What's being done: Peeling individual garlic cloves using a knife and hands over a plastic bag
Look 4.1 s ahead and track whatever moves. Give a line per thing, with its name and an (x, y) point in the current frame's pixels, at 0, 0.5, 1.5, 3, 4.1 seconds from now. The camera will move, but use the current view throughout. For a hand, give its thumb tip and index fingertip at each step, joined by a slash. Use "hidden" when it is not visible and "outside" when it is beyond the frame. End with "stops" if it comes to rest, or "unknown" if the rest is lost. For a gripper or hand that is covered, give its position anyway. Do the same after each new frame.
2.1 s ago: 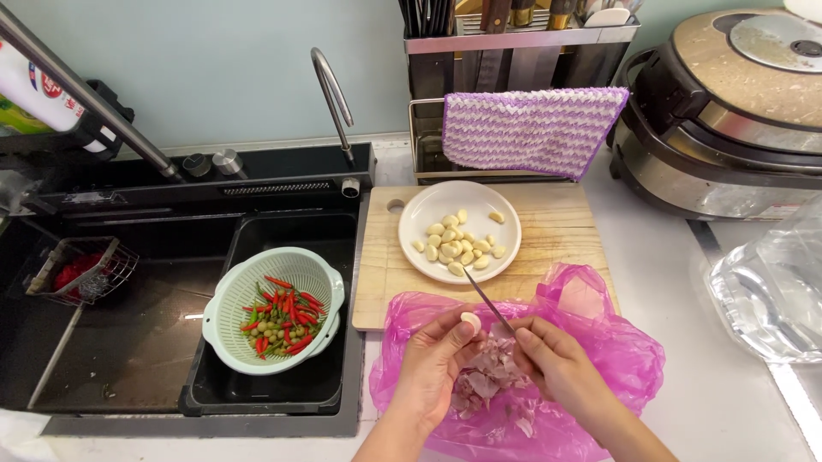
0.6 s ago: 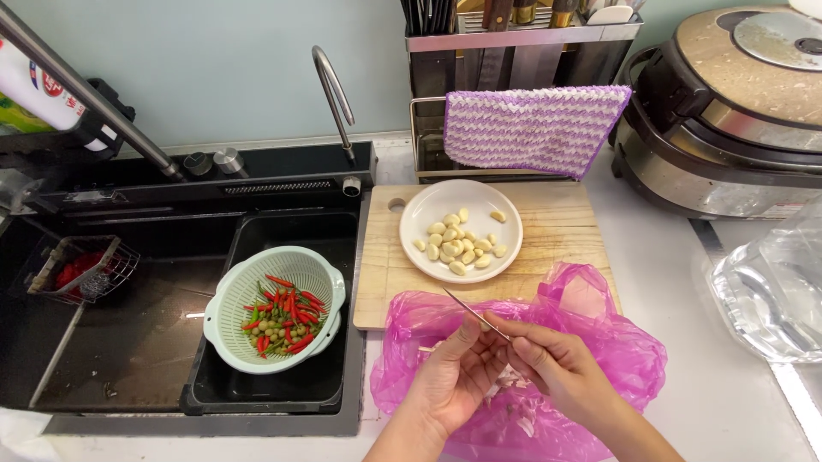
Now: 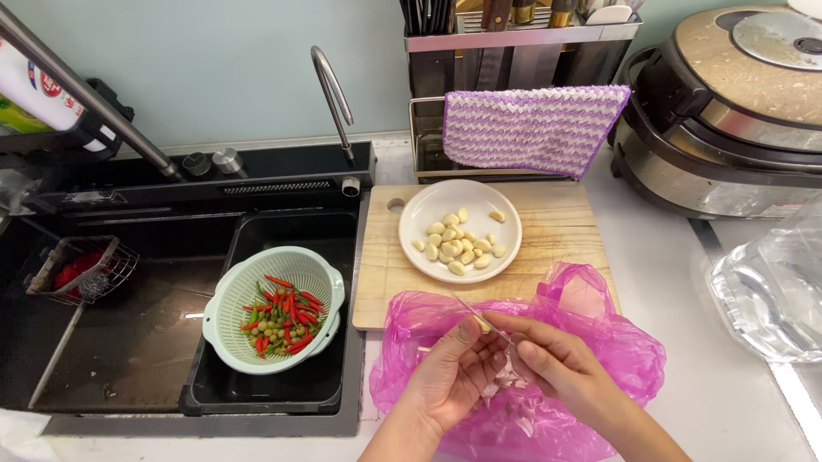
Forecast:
small kitchen knife: (509, 340) (510, 340) (512, 341) (512, 336) (528, 324)
plump pale garlic clove: (482, 325) (484, 325) (485, 330) (483, 327) (464, 338)
left hand: (474, 320)/(484, 325) (477, 322)/(487, 325) (490, 341)/(486, 319) (485, 330)/(484, 322) (456, 322)/(469, 316)
right hand: (520, 346)/(488, 314) (519, 343)/(495, 323) (514, 348)/(487, 318) (520, 349)/(498, 318) (535, 325)/(523, 325)

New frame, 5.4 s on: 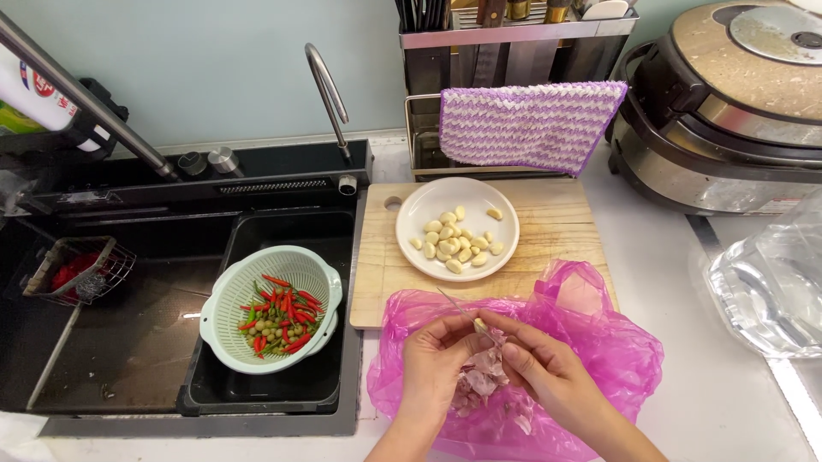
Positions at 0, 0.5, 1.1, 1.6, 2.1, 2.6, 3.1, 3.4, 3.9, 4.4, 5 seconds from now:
small kitchen knife: (498, 340) (508, 339) (519, 323) (498, 335) (500, 334) (499, 331) (502, 334) (497, 340) (517, 329) (529, 330) (492, 337)
plump pale garlic clove: (480, 326) (484, 329) (472, 315) (471, 318) (473, 320) (474, 321) (472, 323) (472, 325) (462, 320) (469, 321) (468, 323)
left hand: (492, 339)/(480, 316) (498, 343)/(483, 318) (483, 326)/(472, 305) (487, 331)/(475, 315) (489, 331)/(477, 315) (482, 331)/(473, 317) (475, 332)/(467, 314) (479, 334)/(473, 319) (471, 326)/(467, 304) (469, 328)/(469, 311) (470, 327)/(470, 321)
right hand: (505, 347)/(483, 315) (517, 341)/(490, 318) (529, 328)/(505, 301) (503, 343)/(480, 314) (509, 342)/(483, 315) (510, 340)/(488, 318) (509, 338)/(483, 315) (503, 346)/(481, 317) (521, 325)/(506, 328) (500, 334)/(495, 331) (499, 341)/(477, 316)

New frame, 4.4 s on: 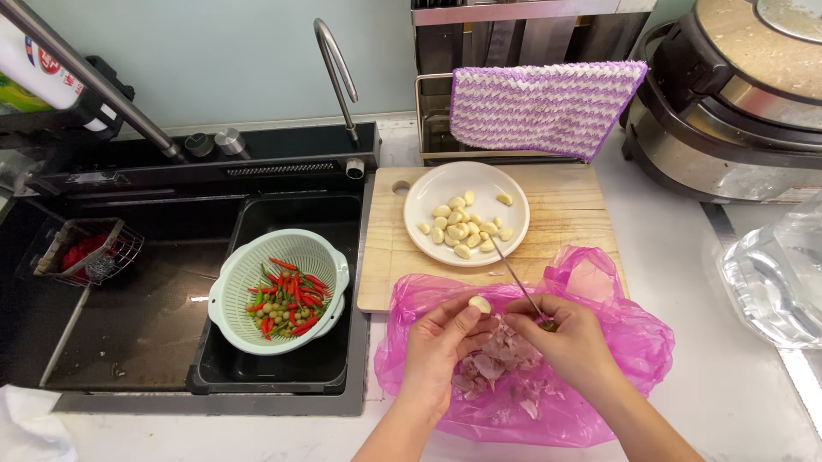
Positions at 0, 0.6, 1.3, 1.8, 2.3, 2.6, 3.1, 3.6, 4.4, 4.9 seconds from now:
small kitchen knife: (539, 314) (502, 321) (533, 305) (557, 313) (549, 306) (563, 316) (528, 332) (528, 331) (536, 330) (534, 314)
plump pale garlic clove: (479, 304) (478, 306) (460, 273) (477, 232) (491, 198) stops
left hand: (479, 311)/(478, 294) (480, 310)/(479, 304) (466, 286)/(467, 264) (479, 217)/(476, 198) (482, 271)/(488, 277) (490, 284)/(487, 293) (458, 355)/(464, 336) (440, 347)/(453, 330) (487, 337)/(474, 334) (492, 327)/(489, 324)
right hand: (509, 318)/(504, 315) (509, 324)/(487, 300) (542, 309)/(522, 319) (524, 324)/(525, 329) (532, 310)/(527, 318) (540, 324)/(530, 326) (522, 343)/(520, 331) (495, 337)/(499, 330) (516, 332)/(518, 338) (500, 319)/(492, 323)

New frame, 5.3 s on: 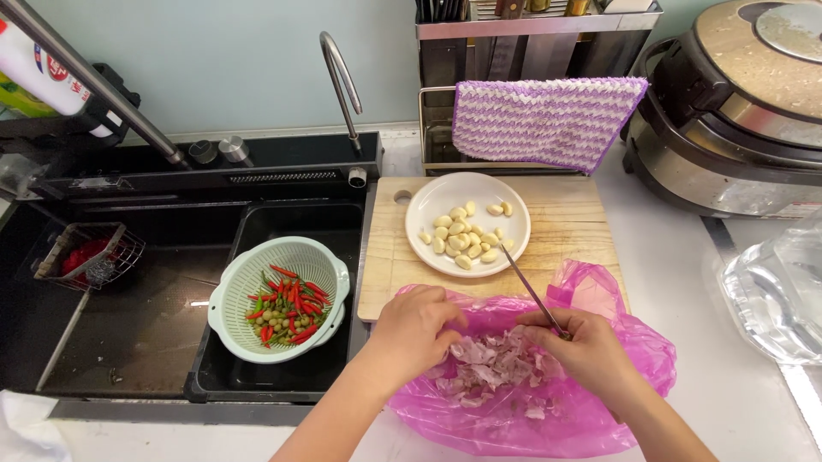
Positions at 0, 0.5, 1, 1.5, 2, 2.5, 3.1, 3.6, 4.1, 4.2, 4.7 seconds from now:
small kitchen knife: (555, 325) (536, 313) (513, 347) (506, 348) (505, 335) (514, 330) (524, 329) (502, 342) (526, 330) (539, 326) (548, 331)
small garlic clove: hidden (483, 305) (490, 330) (495, 337) (496, 334) (498, 322) (476, 316) (483, 323) (500, 323) (492, 310) (475, 231)
left hand: (462, 336)/(459, 330) (480, 313)/(483, 297) (490, 334)/(489, 320) (495, 344)/(493, 337) (489, 340)/(497, 336) (494, 328)/(498, 320) (474, 322)/(481, 317) (477, 324)/(478, 316) (496, 327)/(494, 316) (487, 304)/(489, 311) (466, 239)/(477, 232)
right hand: (525, 334)/(516, 325) (514, 314)/(508, 310) (515, 348)/(489, 317) (513, 353)/(494, 343) (513, 343)/(509, 347) (517, 323)/(519, 335) (527, 321)/(511, 338) (502, 347)/(485, 317) (528, 326)/(518, 328) (542, 314)/(535, 337) (523, 335)/(516, 340)

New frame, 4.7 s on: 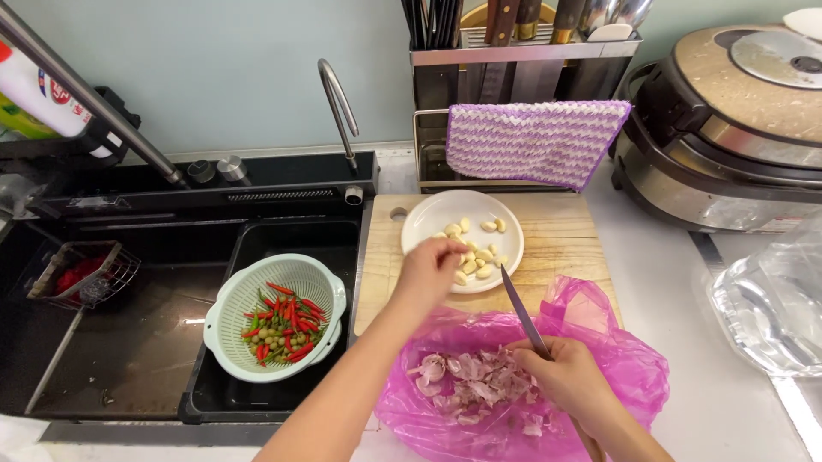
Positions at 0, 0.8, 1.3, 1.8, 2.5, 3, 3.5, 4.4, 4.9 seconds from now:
small kitchen knife: (541, 349) (521, 358) (516, 355) (528, 357) (534, 352) (515, 348) (516, 353) (513, 351) (502, 355)
papery garlic bulb piece: hidden (468, 349) (492, 351) (489, 353) (496, 351) (490, 345) (494, 345) (481, 354) (476, 351)
left hand: (459, 258)/(470, 252) (460, 344)/(461, 338) (477, 348)/(489, 344) (498, 359)/(484, 343) (441, 356)/(458, 345) (495, 353)/(503, 348) (471, 364)/(488, 340) (460, 346)/(465, 364) (471, 349)/(474, 351)
right hand: (516, 353)/(510, 358) (482, 360)/(482, 351) (490, 366)/(482, 357) (490, 362)/(490, 355) (499, 362)/(495, 345) (496, 346)/(497, 347) (493, 349)/(504, 357) (493, 362)/(477, 359) (475, 360)/(477, 360)

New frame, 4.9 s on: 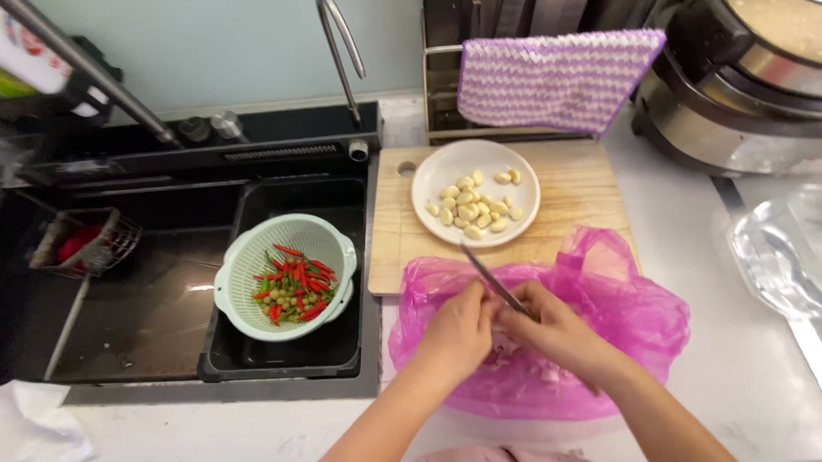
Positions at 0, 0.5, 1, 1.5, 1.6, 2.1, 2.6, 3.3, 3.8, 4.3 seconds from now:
small kitchen knife: (521, 309) (518, 298) (539, 317) (533, 308) (542, 305) (500, 322) (499, 317) (538, 308) (515, 319) (513, 332)
small garlic clove with pinkish skin: hidden hidden (510, 303) (493, 299) (481, 287) (478, 304) (483, 309) (495, 313) (485, 307) (486, 307)
left hand: (490, 303)/(493, 305) (482, 287)/(480, 297) (452, 328)/(472, 309) (497, 303)/(503, 292) (488, 296)/(493, 287) (485, 312)/(487, 293) (491, 315)/(489, 309) (501, 328)/(494, 302) (501, 325)/(480, 302) (493, 318)/(478, 309)
right hand: (495, 314)/(496, 314) (501, 298)/(496, 300) (516, 309)/(505, 307) (509, 305)/(507, 310) (519, 299)/(519, 310) (498, 327)/(483, 290) (501, 321)/(492, 305) (545, 313)/(532, 316) (520, 324)/(500, 314) (520, 326)/(494, 304)

